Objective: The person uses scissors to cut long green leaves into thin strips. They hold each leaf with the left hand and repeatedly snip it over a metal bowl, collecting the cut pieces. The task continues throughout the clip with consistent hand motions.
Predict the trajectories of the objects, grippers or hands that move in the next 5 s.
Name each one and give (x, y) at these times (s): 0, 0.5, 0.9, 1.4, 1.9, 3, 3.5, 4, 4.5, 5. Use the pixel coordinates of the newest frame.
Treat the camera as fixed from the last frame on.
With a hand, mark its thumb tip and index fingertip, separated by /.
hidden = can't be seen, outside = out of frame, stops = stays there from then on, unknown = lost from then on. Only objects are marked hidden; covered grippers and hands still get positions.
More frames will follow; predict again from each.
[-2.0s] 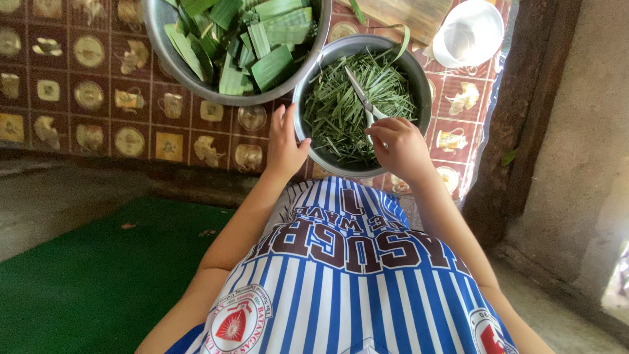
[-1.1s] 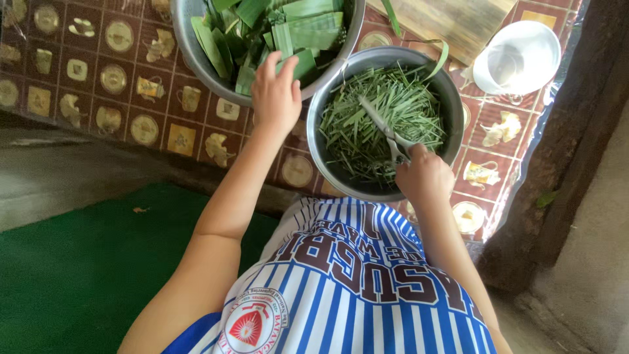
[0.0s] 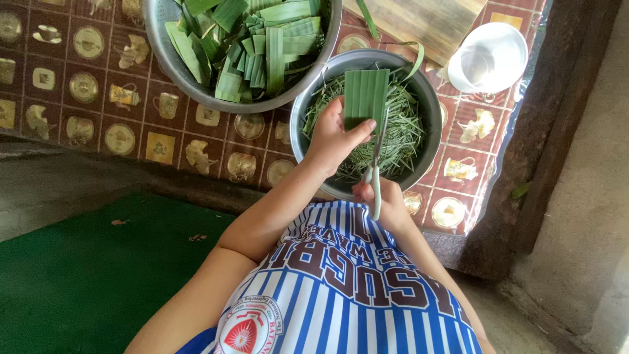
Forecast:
scissors with pale handles: (376, 162) (378, 157) (383, 154) (389, 171) (380, 156) (383, 154) (383, 151) (376, 156) stops
rectangular green leaf piece: (366, 98) (372, 100) (375, 121) (342, 145) (356, 96) (378, 106) (373, 111) (368, 99) (375, 113) (366, 104)
left hand: (374, 124)/(367, 104) (377, 128)/(370, 101) (376, 149)/(373, 121) (343, 151)/(339, 140) (365, 116)/(360, 105) (383, 131)/(376, 107) (380, 136)/(378, 121) (376, 123)/(374, 111) (380, 140)/(378, 123) (373, 129)/(371, 123)
right hand: (366, 189)/(357, 190) (362, 183)/(359, 195) (368, 174)/(364, 189) (366, 184)/(369, 189) (362, 172)/(357, 173) (368, 174)/(361, 192) (370, 171)/(362, 189) (363, 179)/(356, 195) (367, 170)/(359, 188) (368, 175)/(356, 191)

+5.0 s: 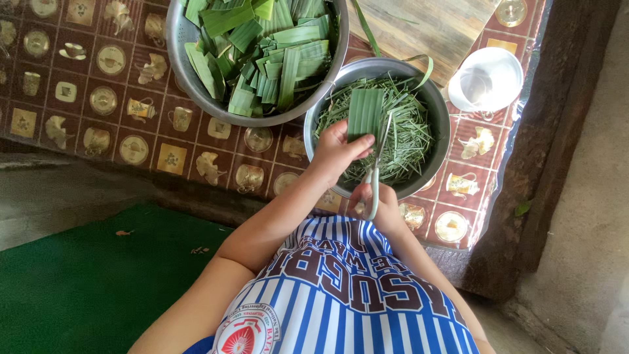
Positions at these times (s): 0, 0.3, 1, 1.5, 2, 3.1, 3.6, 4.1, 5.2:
scissors with pale handles: (376, 165) (372, 167) (379, 164) (386, 164) (395, 163) (381, 170) (385, 162) (373, 169) (373, 169)
rectangular green leaf piece: (365, 115) (366, 110) (375, 119) (375, 131) (358, 120) (376, 115) (366, 124) (364, 102) (361, 105)
left hand: (372, 140)/(370, 134) (372, 133)/(371, 124) (377, 146)/(378, 129) (374, 154)/(375, 147) (363, 145)/(360, 137) (381, 141)/(377, 128) (373, 147)/(373, 143) (371, 128)/(371, 124) (369, 132)/(368, 129)
right hand: (367, 185)/(355, 200) (362, 189)/(350, 202) (364, 183)/(357, 200) (372, 180)/(363, 195) (378, 186)/(392, 192) (368, 188)/(365, 204) (374, 178)/(368, 193) (361, 190)/(359, 205) (364, 186)/(357, 202)

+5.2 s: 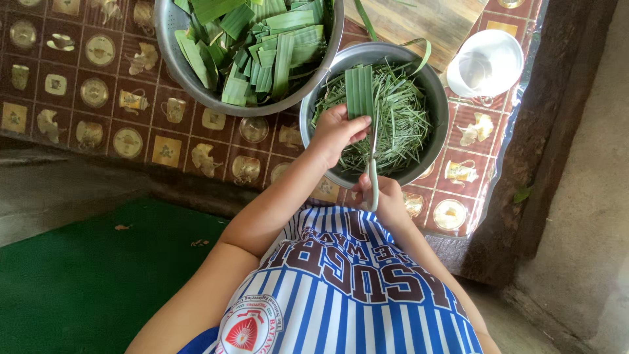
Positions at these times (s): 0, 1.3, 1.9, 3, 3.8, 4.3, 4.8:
scissors with pale handles: (374, 157) (380, 154) (369, 163) (388, 151) (374, 161) (385, 155) (375, 164)
rectangular green leaf piece: (360, 92) (374, 123) (363, 95) (368, 114) (371, 97) (381, 122) (368, 100)
left hand: (369, 120)/(368, 117) (376, 148)/(377, 141) (367, 120)/(367, 117) (375, 136)/(378, 134) (375, 125)/(376, 117) (380, 148)/(384, 137) (373, 128)/(375, 122)

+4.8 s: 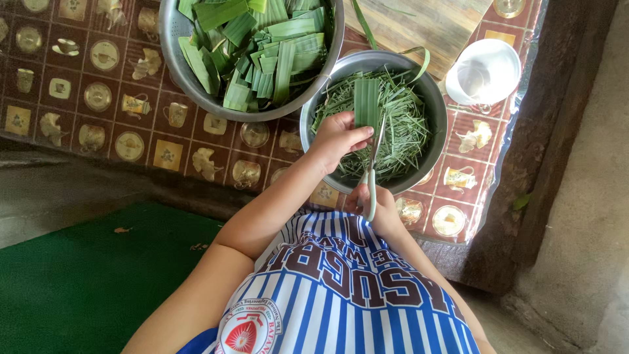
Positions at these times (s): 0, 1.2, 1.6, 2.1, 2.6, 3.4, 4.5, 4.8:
scissors with pale handles: (372, 167) (383, 160) (371, 167) (378, 161) (383, 159) (373, 165) (380, 164) (369, 171)
rectangular green leaf piece: (366, 103) (371, 121) (370, 107) (379, 118) (374, 119) (375, 110) (374, 125) (365, 112)
left hand: (371, 132)/(372, 126) (370, 142)/(376, 136) (369, 135)/(372, 125) (375, 147)/(379, 133) (372, 145)/(376, 132) (374, 139)/(376, 125) (369, 155)/(375, 132) (365, 141)/(371, 115)
right hand: (363, 184)/(351, 203) (369, 176)/(358, 191) (360, 186)/(346, 192) (364, 181)/(355, 196) (371, 175)/(358, 191) (360, 184)/(351, 201) (359, 185)/(353, 186) (348, 202)/(344, 197)

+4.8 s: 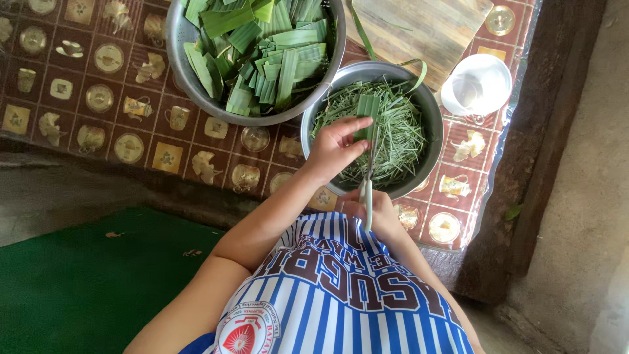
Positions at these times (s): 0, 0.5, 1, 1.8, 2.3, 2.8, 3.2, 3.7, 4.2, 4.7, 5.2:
scissors with pale handles: (370, 176) (371, 173) (372, 173) (380, 166) (373, 171) (370, 169) (377, 162) (378, 158) (372, 165) (372, 166) (380, 160)
rectangular green leaf piece: (367, 118) (370, 110) (376, 112) (380, 135) (359, 102) (366, 100) (375, 118) (370, 110) (368, 97) (370, 98) (378, 125)
left hand: (366, 146)/(372, 121) (371, 140)/(374, 110) (374, 143)/(382, 112) (373, 159)/(382, 129) (363, 132)/(362, 93) (369, 129)/(370, 92) (375, 147)/(381, 110) (371, 137)/(374, 104) (370, 123)/(369, 88) (371, 125)/(371, 90) (376, 150)/(382, 118)
right hand: (347, 207)/(343, 202) (359, 192)/(346, 204) (358, 192)/(349, 206) (366, 179)/(355, 196) (362, 188)/(359, 205) (359, 190)/(356, 207) (366, 179)/(363, 198) (368, 174)/(363, 191) (363, 185)/(358, 202) (361, 185)/(357, 201) (368, 176)/(364, 193)

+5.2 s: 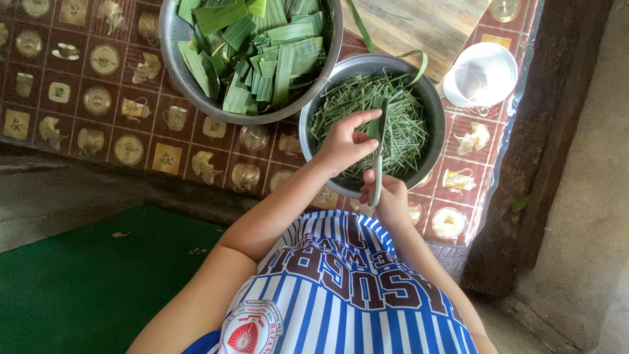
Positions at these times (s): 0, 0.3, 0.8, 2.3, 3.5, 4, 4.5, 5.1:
scissors with pale handles: (379, 155) (380, 153) (371, 160) (369, 162) (368, 163) (368, 162) (379, 154) (369, 162)
rectangular green leaf piece: (376, 120) (375, 117) (368, 91) (368, 98) (365, 96) (366, 95) (377, 118) (369, 92)
left hand: (375, 145)/(381, 113) (373, 140)/(377, 109) (370, 116)/(371, 82) (368, 124)/(371, 90) (367, 121)/(369, 90) (368, 121)/(368, 91) (374, 142)/(382, 115) (368, 119)/(371, 87)
right hand: (368, 172)/(365, 190) (369, 170)/(363, 184) (361, 181)/(356, 198) (358, 182)/(356, 198) (359, 184)/(355, 201) (355, 185)/(354, 202) (367, 170)/(364, 186) (360, 180)/(354, 199)

